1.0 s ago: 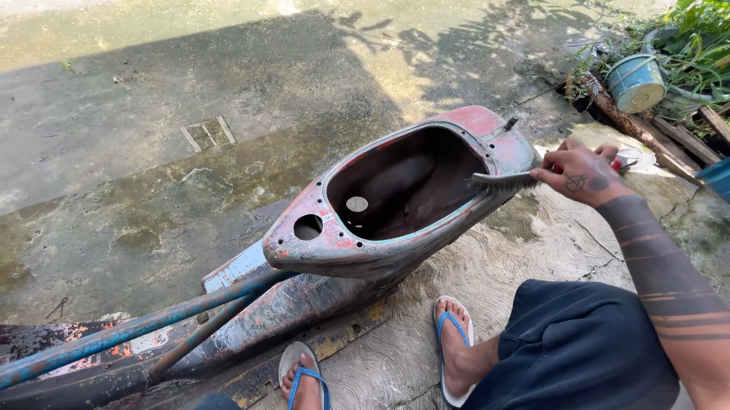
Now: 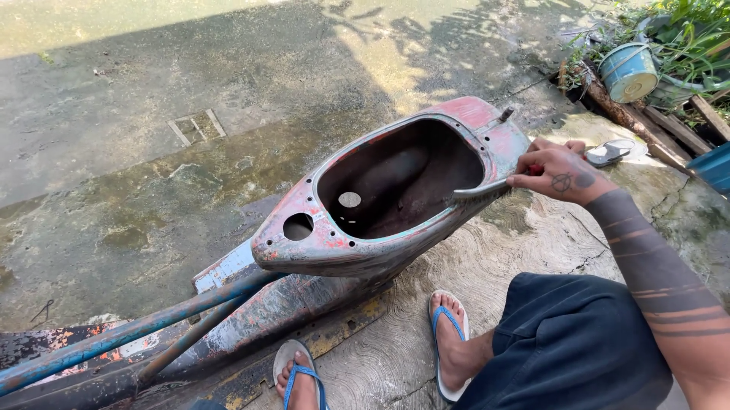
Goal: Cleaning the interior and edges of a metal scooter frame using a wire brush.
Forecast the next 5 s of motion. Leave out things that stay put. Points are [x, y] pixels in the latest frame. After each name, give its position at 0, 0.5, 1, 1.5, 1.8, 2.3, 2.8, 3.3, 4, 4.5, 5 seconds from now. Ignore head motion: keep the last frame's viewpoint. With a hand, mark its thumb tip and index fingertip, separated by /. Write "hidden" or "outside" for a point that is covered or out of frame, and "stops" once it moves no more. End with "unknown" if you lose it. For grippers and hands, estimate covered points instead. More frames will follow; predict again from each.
wire brush: [494, 188] [500, 181] [508, 167] [503, 172] [495, 174] [483, 176] [468, 179] [477, 177] [480, 175] [478, 176] [459, 189]
left hand: [296, 352]/[301, 365] [297, 351]/[301, 372] [297, 353]/[306, 370] [284, 294]/[245, 241] [289, 270]/[260, 223] [295, 277]/[276, 230] [297, 284]/[281, 241] [298, 285]/[286, 233] [304, 285]/[295, 235] [306, 290]/[294, 237] [299, 294]/[285, 237]
right hand: [507, 181]/[519, 186] [515, 174]/[526, 181] [521, 163]/[540, 174] [517, 170]/[522, 182] [511, 169]/[523, 177] [496, 167]/[515, 181] [483, 172]/[505, 180] [491, 170]/[513, 179] [493, 169]/[517, 175] [497, 170]/[516, 174] [477, 181]/[499, 185]

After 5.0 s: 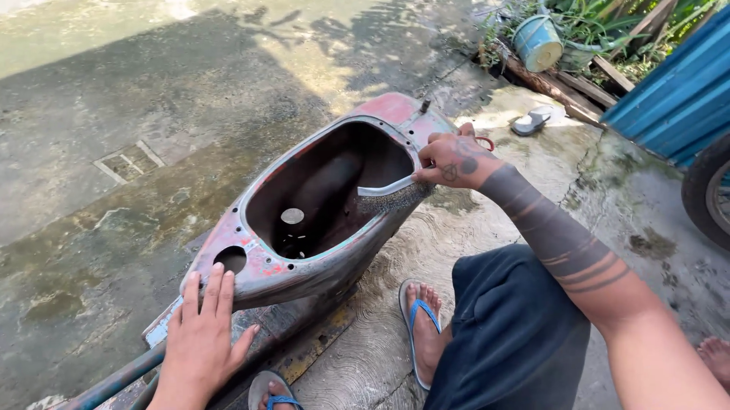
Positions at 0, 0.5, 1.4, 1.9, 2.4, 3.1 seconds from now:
wire brush: [397, 188] [414, 169] [403, 173] [387, 189] [433, 159] [429, 172]
right hand: [412, 177]/[434, 177] [423, 161]/[443, 162] [414, 164]/[434, 164] [408, 179]/[424, 188] [451, 159]/[460, 162] [450, 186]/[452, 181]

